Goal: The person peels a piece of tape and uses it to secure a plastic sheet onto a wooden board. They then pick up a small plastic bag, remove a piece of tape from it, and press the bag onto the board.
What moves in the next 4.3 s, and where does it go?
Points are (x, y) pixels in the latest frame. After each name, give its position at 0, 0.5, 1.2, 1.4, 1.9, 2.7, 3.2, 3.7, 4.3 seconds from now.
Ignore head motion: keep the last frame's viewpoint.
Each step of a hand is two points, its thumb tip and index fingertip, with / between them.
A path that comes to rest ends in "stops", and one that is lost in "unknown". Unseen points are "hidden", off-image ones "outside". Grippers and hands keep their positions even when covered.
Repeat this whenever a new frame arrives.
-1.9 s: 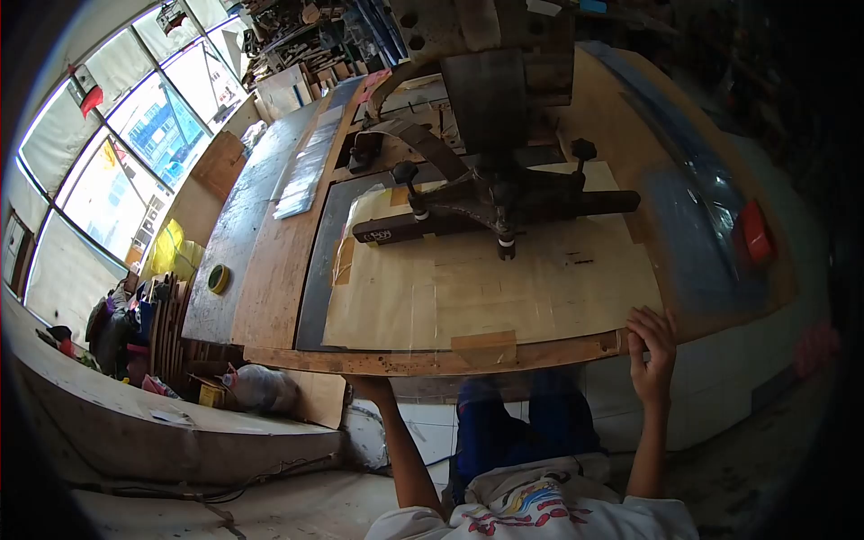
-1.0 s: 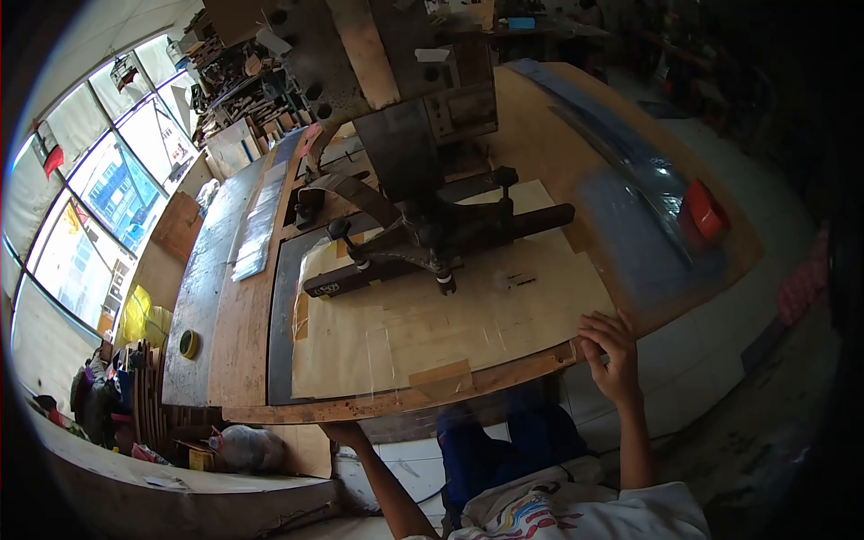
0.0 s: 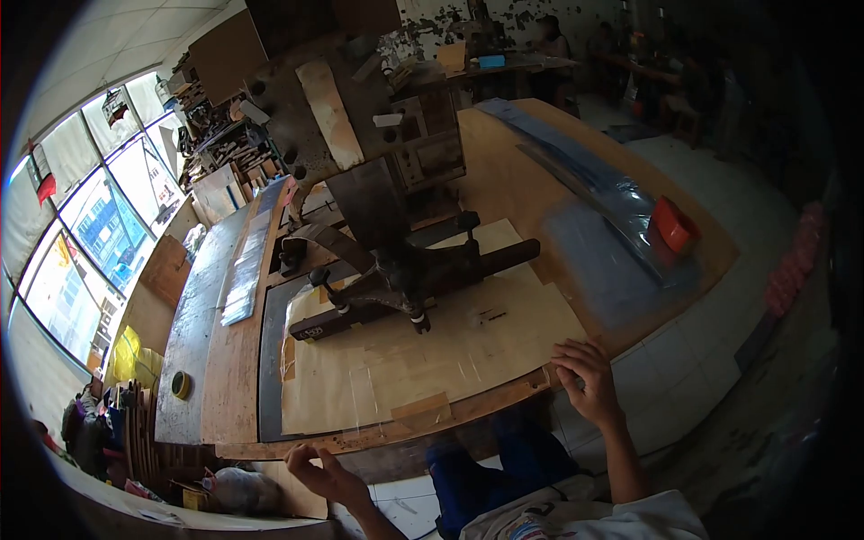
clear plastic bag: (417, 377) (417, 377) (417, 377) (427, 373) (417, 390) (504, 361) (482, 387) (508, 437) (533, 451)
left hand: (319, 450)/(301, 446) (420, 403)/(399, 365) (424, 404)/(401, 366) (421, 407)/(402, 367) (399, 414)/(376, 372) (498, 357)/(475, 345) (447, 382)/(430, 348) (488, 415)/(463, 398) (533, 430)/(527, 431)
right hand: (558, 369)/(555, 363) (560, 369)/(555, 362) (518, 353)/(521, 329) (468, 347)/(486, 314) (453, 388)/(462, 378) (539, 327)/(547, 313) (531, 364)/(530, 350) (532, 409)/(532, 391) (543, 434)/(545, 420)

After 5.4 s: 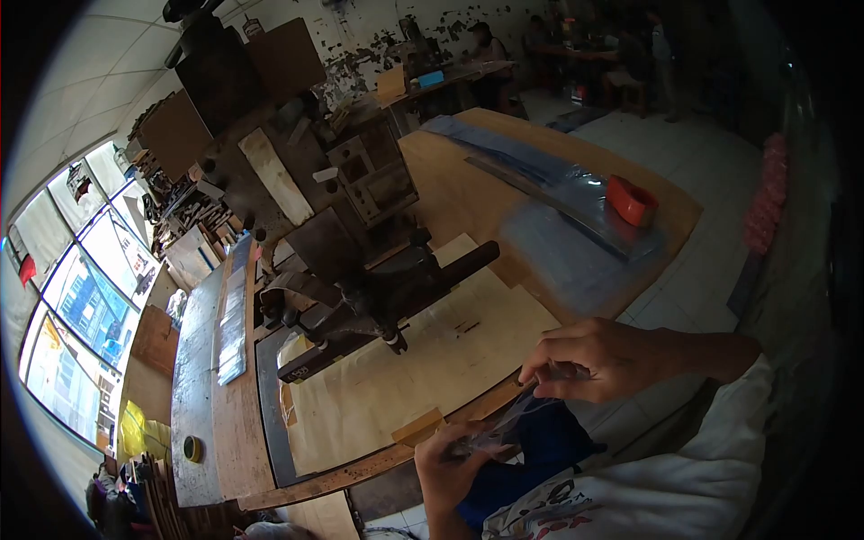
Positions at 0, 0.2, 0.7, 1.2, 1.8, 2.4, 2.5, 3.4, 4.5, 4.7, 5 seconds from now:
clear plastic bag: (513, 425) (513, 426) (510, 401) (507, 317) (519, 368) (524, 391) (522, 399) (529, 374) (477, 331) (482, 304) (481, 297)
left hand: (499, 448)/(476, 427) (483, 439)/(472, 429) (461, 412)/(452, 402) (435, 325)/(425, 315) (487, 355)/(482, 338) (503, 375)/(487, 356) (518, 390)/(515, 375) (464, 423)/(461, 421) (439, 375)/(455, 371) (425, 337)/(441, 335) (426, 322)/(451, 326)
right hand: (540, 402)/(529, 379) (541, 400)/(531, 378) (549, 349)/(538, 331) (561, 210)/(553, 208) (549, 334)/(546, 322) (553, 362)/(548, 347) (547, 370)/(538, 351) (595, 320)/(585, 300) (556, 276)/(548, 280) (586, 247)/(577, 254) (591, 234)/(585, 244)

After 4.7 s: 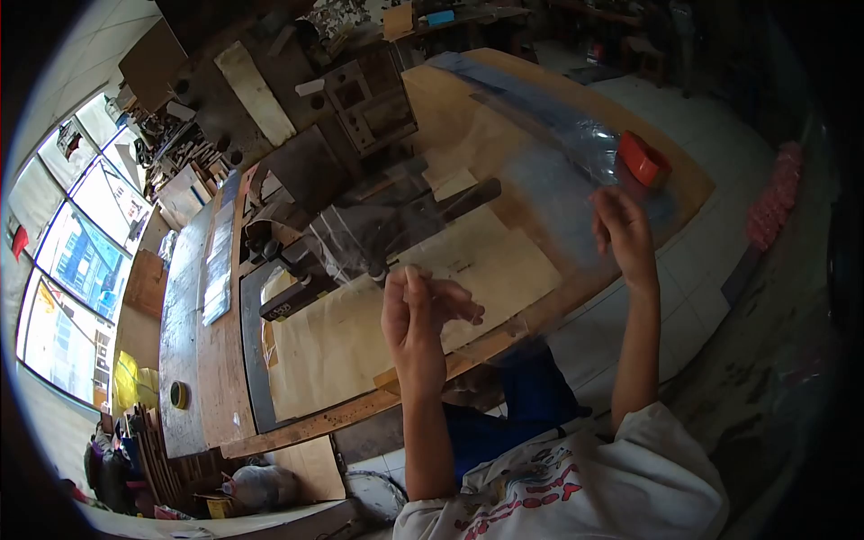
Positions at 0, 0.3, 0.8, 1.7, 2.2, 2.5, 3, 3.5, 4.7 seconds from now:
clear plastic bag: (479, 243) (479, 235) (485, 239) (468, 257) (463, 260) (467, 263) (473, 272) (460, 310) (473, 351)
left hand: (413, 276)/(431, 274) (415, 259)/(443, 265) (434, 286)/(468, 298) (403, 303)/(434, 309) (383, 306)/(403, 307) (386, 306)/(406, 309) (398, 310)/(404, 318) (388, 331)/(378, 323) (470, 345)/(483, 338)
right hand: (599, 196)/(588, 202) (606, 183)/(598, 193) (602, 179)/(594, 188) (596, 189)/(590, 203) (609, 190)/(604, 212) (618, 191)/(614, 217) (635, 203)/(625, 225) (559, 261)/(551, 266) (526, 340)/(522, 325)

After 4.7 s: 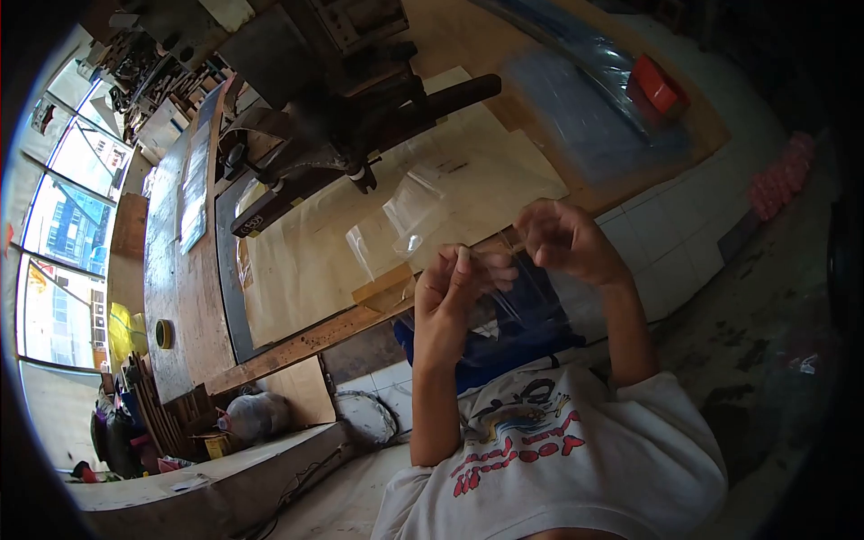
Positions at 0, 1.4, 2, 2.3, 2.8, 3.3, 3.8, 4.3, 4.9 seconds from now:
clear plastic bag: (466, 263) (499, 272) (489, 297) (482, 342) (488, 295) (464, 245) (471, 252) (479, 321) (481, 309)
left hand: (463, 255)/(477, 248) (485, 253)/(485, 253) (475, 300)/(486, 295) (463, 361)/(487, 368) (443, 280)/(466, 291) (436, 212)/(447, 190) (451, 216)/(468, 216) (458, 291)/(477, 308) (493, 314)/(490, 318)
right hand: (528, 254)/(524, 236) (498, 250)/(493, 245) (486, 302)/(487, 297) (500, 343)/(500, 350) (538, 246)/(528, 260) (502, 173)/(476, 179) (476, 217)/(467, 216) (486, 306)/(489, 310) (495, 312)/(498, 301)

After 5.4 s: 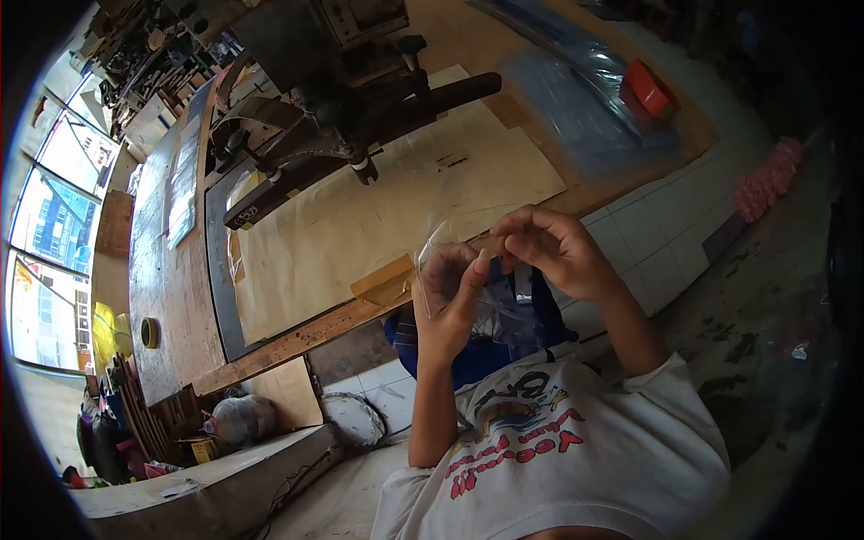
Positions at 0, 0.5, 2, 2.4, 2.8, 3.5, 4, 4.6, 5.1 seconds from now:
clear plastic bag: (479, 277) (472, 248) (401, 267) (403, 271) (395, 248) (385, 247) (386, 245) (375, 245) (374, 241)
left hand: (478, 256)/(478, 257) (408, 243)/(431, 210) (384, 284)/(359, 249) (388, 281)/(357, 247) (394, 257)/(337, 215) (369, 248)/(322, 213) unknown
right hand: (507, 243)/(494, 239) (530, 204)/(517, 198) (442, 221)/(428, 186) (433, 248)/(415, 216) (410, 218)/(399, 187) (397, 206)/(389, 174) (403, 211)/(389, 181) (412, 213)/(398, 187) (414, 209)/(401, 184)

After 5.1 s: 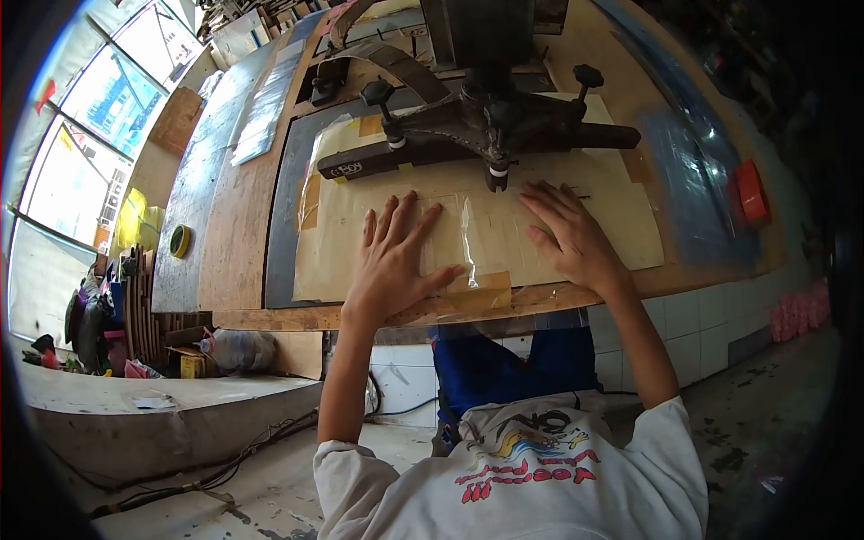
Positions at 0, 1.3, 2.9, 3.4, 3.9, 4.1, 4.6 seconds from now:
left hand: (460, 269)/(433, 206) (448, 296)/(429, 256) unknown
right hand: (531, 230)/(525, 199) (536, 305)/(533, 262) (542, 297)/(543, 252) (543, 296)/(544, 252) unknown

